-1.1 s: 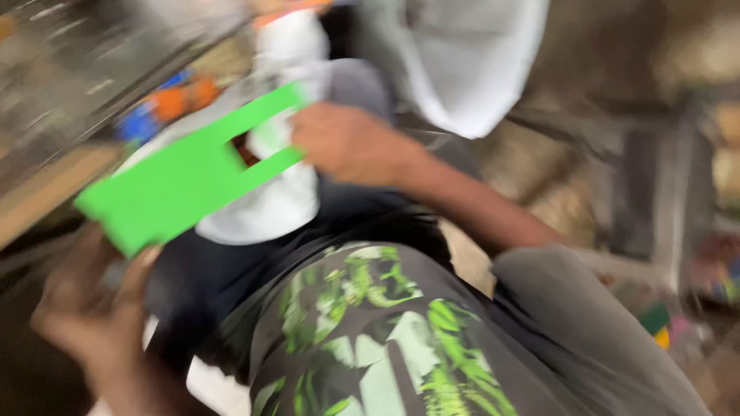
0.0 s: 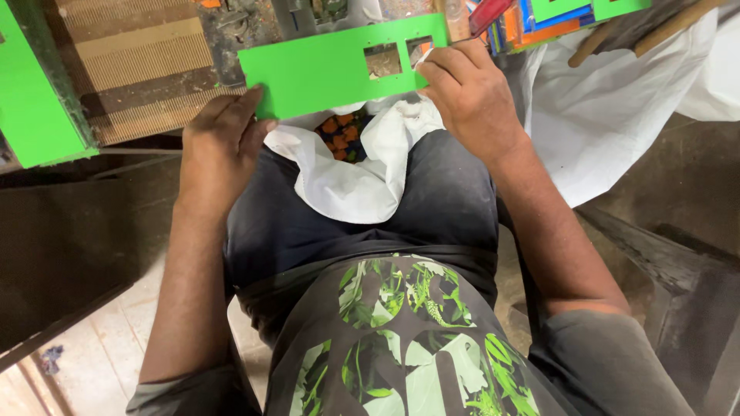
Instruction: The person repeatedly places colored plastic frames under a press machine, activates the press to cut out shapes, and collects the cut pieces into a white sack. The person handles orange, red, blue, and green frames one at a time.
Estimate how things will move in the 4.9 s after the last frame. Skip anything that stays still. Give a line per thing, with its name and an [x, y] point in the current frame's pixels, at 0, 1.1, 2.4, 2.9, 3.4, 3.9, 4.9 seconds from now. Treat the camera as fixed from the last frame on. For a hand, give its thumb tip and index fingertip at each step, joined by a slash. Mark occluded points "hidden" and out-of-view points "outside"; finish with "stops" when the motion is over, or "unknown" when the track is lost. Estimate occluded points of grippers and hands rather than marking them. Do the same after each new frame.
green plastic frame with square cutouts: [345, 67] [326, 17] [303, 11] [308, 16] [344, 19] [371, 64] [58, 147]
left hand: [275, 123]/[256, 88] [264, 65]/[254, 36] [252, 50]/[247, 24] [254, 52]/[249, 26] [279, 46]/[270, 15] [279, 114]/[273, 87] [93, 230]/[27, 207]
right hand: [423, 90]/[422, 66] [425, 31]/[425, 16] [427, 14]/outside [427, 17]/outside [447, 21]/[452, 14] [437, 99]/[439, 85] unknown

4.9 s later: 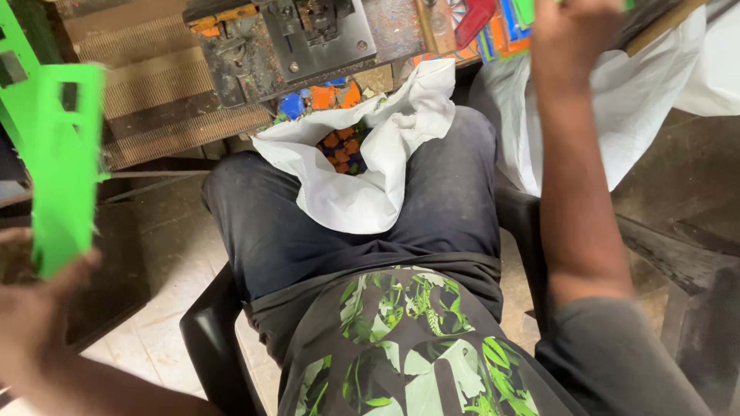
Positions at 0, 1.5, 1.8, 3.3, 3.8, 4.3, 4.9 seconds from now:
green plastic frame with square cutouts: [66, 168] [56, 124] stops
green plastic frame with square cutouts: hidden [336, 73] [340, 67] [328, 38] [331, 45] [316, 50] [330, 53]
left hand: [97, 244]/[37, 224] [273, 138]/[256, 106] [277, 125]/[261, 99] [269, 87]/[255, 61] [268, 85]/[252, 56] [269, 84]/[251, 56] [275, 87]/[259, 67]

